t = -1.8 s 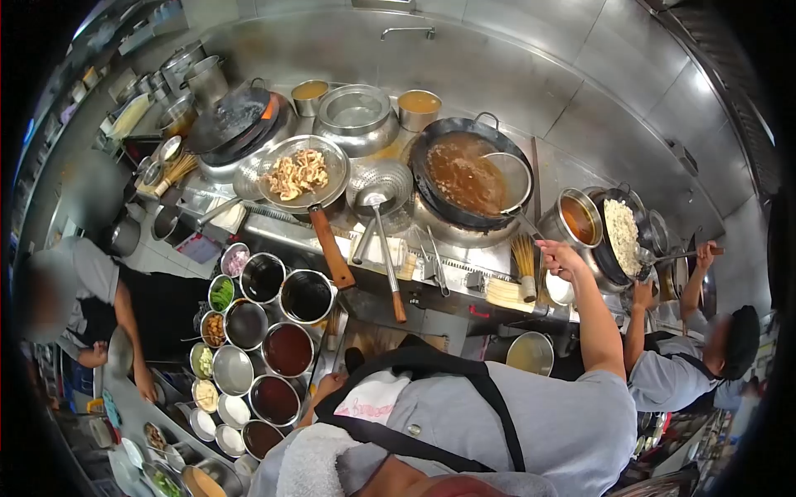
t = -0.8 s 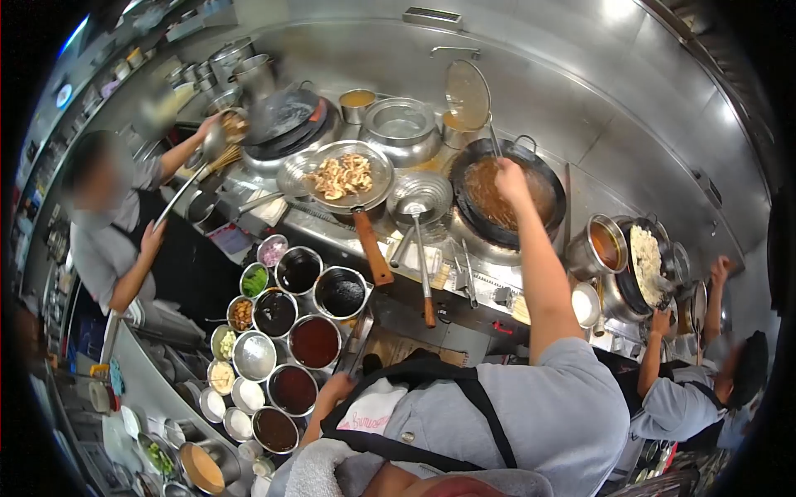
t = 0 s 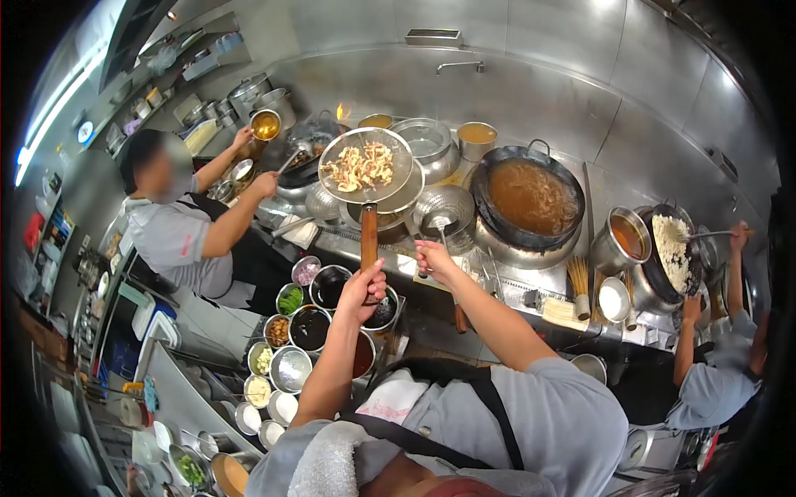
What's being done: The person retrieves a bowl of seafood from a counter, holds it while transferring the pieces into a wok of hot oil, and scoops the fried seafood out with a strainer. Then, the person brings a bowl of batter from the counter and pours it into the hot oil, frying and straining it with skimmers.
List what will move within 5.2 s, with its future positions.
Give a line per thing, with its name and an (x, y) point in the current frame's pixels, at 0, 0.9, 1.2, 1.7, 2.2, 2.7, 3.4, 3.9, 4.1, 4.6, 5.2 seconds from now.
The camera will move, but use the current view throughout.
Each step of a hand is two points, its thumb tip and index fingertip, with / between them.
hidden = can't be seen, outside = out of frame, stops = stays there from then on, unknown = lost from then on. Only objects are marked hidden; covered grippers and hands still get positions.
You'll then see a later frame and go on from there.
large strainer with wooden handle: (366, 166) (374, 193) stops
batch of golden fried seafood: (361, 165) (370, 193) stops
left hand: (379, 263)/(382, 264) (411, 352)/(421, 363) (434, 373)/(437, 371) (361, 455)/(361, 447) outside outside outside outside outside outside outside
right hand: (418, 246)/(414, 242) (511, 365)/(513, 367) (488, 348)/(491, 346) (478, 367)/(480, 366) (441, 388)/(443, 388) (438, 381)/(438, 381) (440, 380)/(440, 381) (434, 389)/(435, 388) (456, 392)/(457, 392) (438, 390)/(438, 388) (486, 337)/(485, 341)

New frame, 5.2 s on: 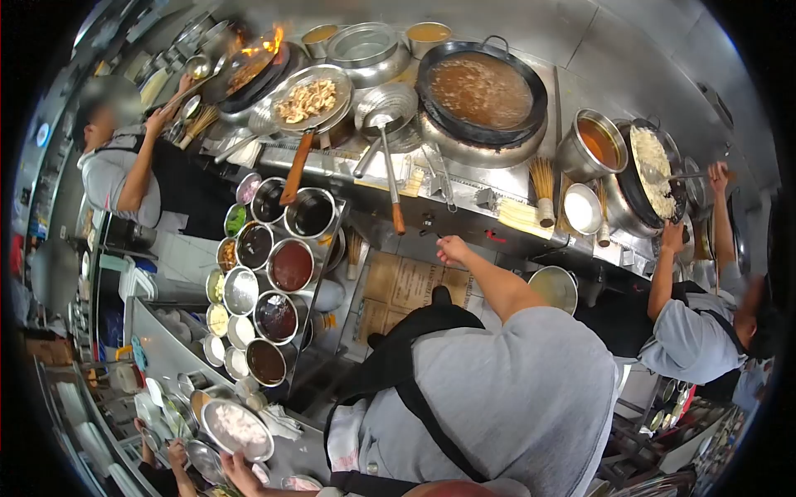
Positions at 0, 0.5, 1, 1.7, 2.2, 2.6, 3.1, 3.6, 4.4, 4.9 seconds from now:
steel bowl of floured seafood: (236, 430) (333, 290) (428, 171) (436, 132) (430, 137) (427, 131) (431, 134) (427, 131) (431, 131) (423, 124)
metal tongs: (442, 178) (445, 209) (539, 156) (464, 127) (517, 89) (499, 92) (505, 86) (528, 97) (518, 71) (490, 109)
left hand: (237, 452)/(231, 444) (318, 314)/(315, 299) (399, 183)/(403, 173) (406, 142)/(408, 137) (406, 148)/(404, 144) (406, 144)/(404, 139) (411, 146)/(411, 140) (405, 144)/(405, 139) (411, 140)/(410, 136) (404, 137)/(402, 130)
right hand: (436, 241)/(437, 245) (445, 237)/(442, 234) (520, 200)/(522, 188) (492, 145)/(500, 131) (539, 106)/(547, 100) (523, 106)/(530, 100) (538, 100)/(541, 92) (541, 108)/(553, 106) (545, 84)/(550, 77) (508, 119)/(512, 107)

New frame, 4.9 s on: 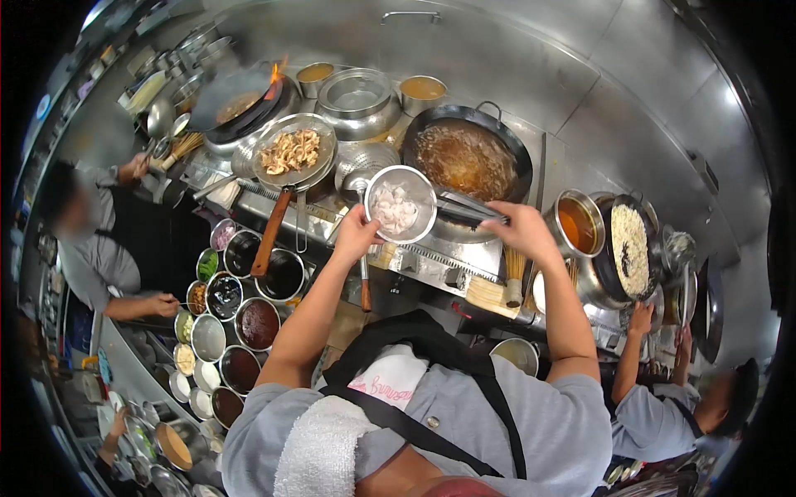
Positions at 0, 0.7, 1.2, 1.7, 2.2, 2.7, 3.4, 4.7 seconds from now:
steel bowl of floured seafood: (400, 205) (421, 193) (424, 201) (417, 204) (414, 186) (407, 165) (385, 197) (373, 197)
metal tongs: (470, 206) (498, 177) (462, 210) (532, 165) (522, 172) (494, 174) (514, 180) hidden
left hand: (379, 222)/(379, 214) (399, 206)/(397, 202) (398, 217)/(397, 210) (395, 219)/(396, 212) (390, 198)/(392, 193) (381, 172)/(385, 166) (361, 209)/(360, 205) (351, 214)/(350, 207)
right hand: (487, 223)/(493, 207) (523, 215)/(529, 199) (496, 232)/(502, 211) (558, 194)/(564, 182) (533, 193)/(541, 190) (513, 193)/(518, 181) (530, 194)/(539, 193) (493, 136)/(496, 134)

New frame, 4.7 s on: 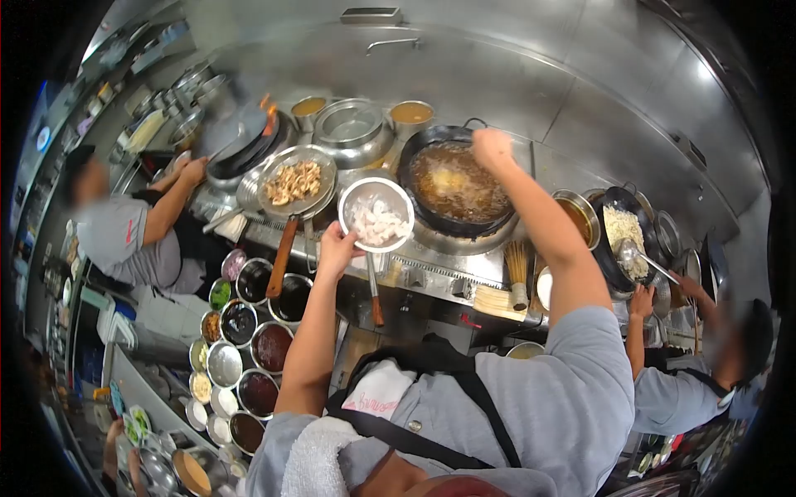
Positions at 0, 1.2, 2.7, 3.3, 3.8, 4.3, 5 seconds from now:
steel bowl of floured seafood: (376, 215) (415, 217) (400, 204) (412, 193) (414, 199) (404, 196) (416, 202)
metal tongs: hidden (514, 191) (494, 194) (459, 200) (509, 144) (472, 178) (522, 165)
left hand: (357, 233)/(355, 226) (395, 234)/(393, 229) (385, 222)/(384, 217) (400, 212)/(396, 209) (398, 215)/(397, 214) (389, 216)/(387, 210) (398, 216)/(397, 213)
right hand: (479, 147)/(482, 146) (528, 198)/(537, 198) (514, 202)/(521, 196) (482, 216)/(489, 208) (526, 160)/(532, 153) (493, 188)/(497, 175) (543, 184)/(550, 176)

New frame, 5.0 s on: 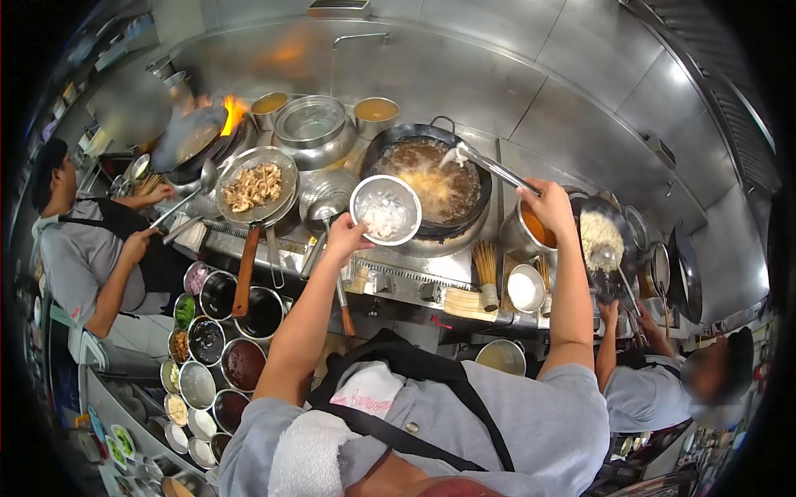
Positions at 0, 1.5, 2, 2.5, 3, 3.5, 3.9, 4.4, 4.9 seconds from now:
large strainer with wooden handle: (256, 185) (256, 185) (256, 185) (256, 185) (256, 185) (256, 186) (264, 198) (179, 457) hidden
steel bowl of floured seafood: (386, 210) (379, 202) (393, 207) (188, 429) outside stops
metal tongs: (499, 170) (490, 175) (472, 206) (478, 181) (514, 167) (497, 196) (486, 171) (455, 186) (464, 207)
batch of golden fried seafood: (252, 186) (252, 186) (252, 186) (252, 186) (252, 186) (252, 187) (259, 201) (178, 463) hidden
left hand: (366, 223)/(365, 221) (357, 219)/(359, 218) (373, 224)/(373, 222) (225, 453)/(223, 449) (220, 491)/(219, 485) (242, 258)/(259, 262) (271, 362)/(278, 347) outside outside
right hand: (520, 191)/(527, 182) (503, 197)/(511, 197) (490, 225)/(496, 210) (485, 196)/(491, 199) (508, 202)/(514, 201) (503, 220)/(502, 229) (490, 198)/(487, 206) (450, 206)/(447, 207) (460, 236)/(453, 237)

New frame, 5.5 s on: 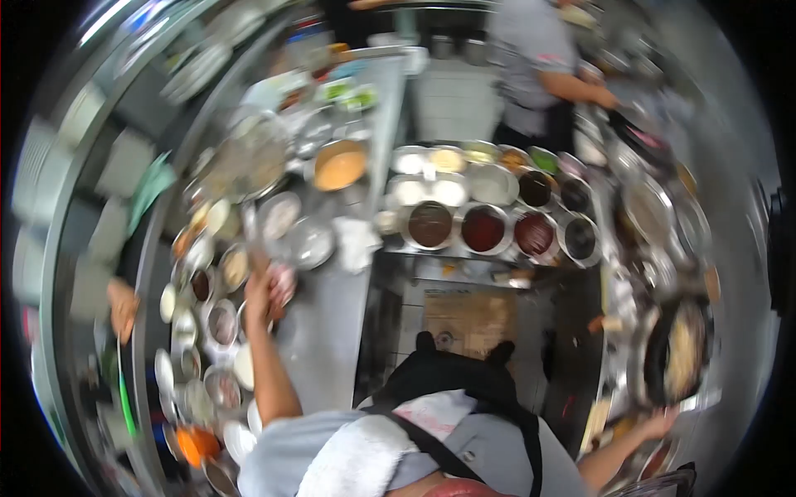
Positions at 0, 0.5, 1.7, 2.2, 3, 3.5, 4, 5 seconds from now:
fine mesh skimmer with metal handle: (647, 211) (647, 211) (647, 211) (647, 211) (647, 211) (647, 211) (647, 211) (700, 398)
large strainer with wooden handle: (246, 157) (634, 188) (657, 202) (657, 202) (657, 202) (657, 202) (657, 202) (715, 233)
steel bowl of white battered pieces: (279, 215) (279, 215) (277, 217) (267, 193) (625, 365) stops
metal tongs: (694, 404) (703, 400) (693, 268) (684, 292) (678, 399) (605, 412) (613, 411) (613, 411)
batch of golden fried seafood: (245, 166) (267, 171) (267, 171) hidden hidden hidden hidden hidden
left hand: (272, 271)/(274, 266) (567, 291)/(559, 290) (272, 236)/(275, 237) (261, 219)/(258, 220) (608, 359)/(611, 360) (609, 367)/(604, 369) (631, 304)/(629, 304) (655, 261)/(652, 264)
right hand: (674, 409)/(674, 403) (685, 404)/(682, 402) (673, 292)/(669, 294) (660, 336)/(668, 328) (653, 419)/(660, 418) (587, 414)/(591, 425) (636, 322)/(626, 314) (667, 433)/(671, 430)

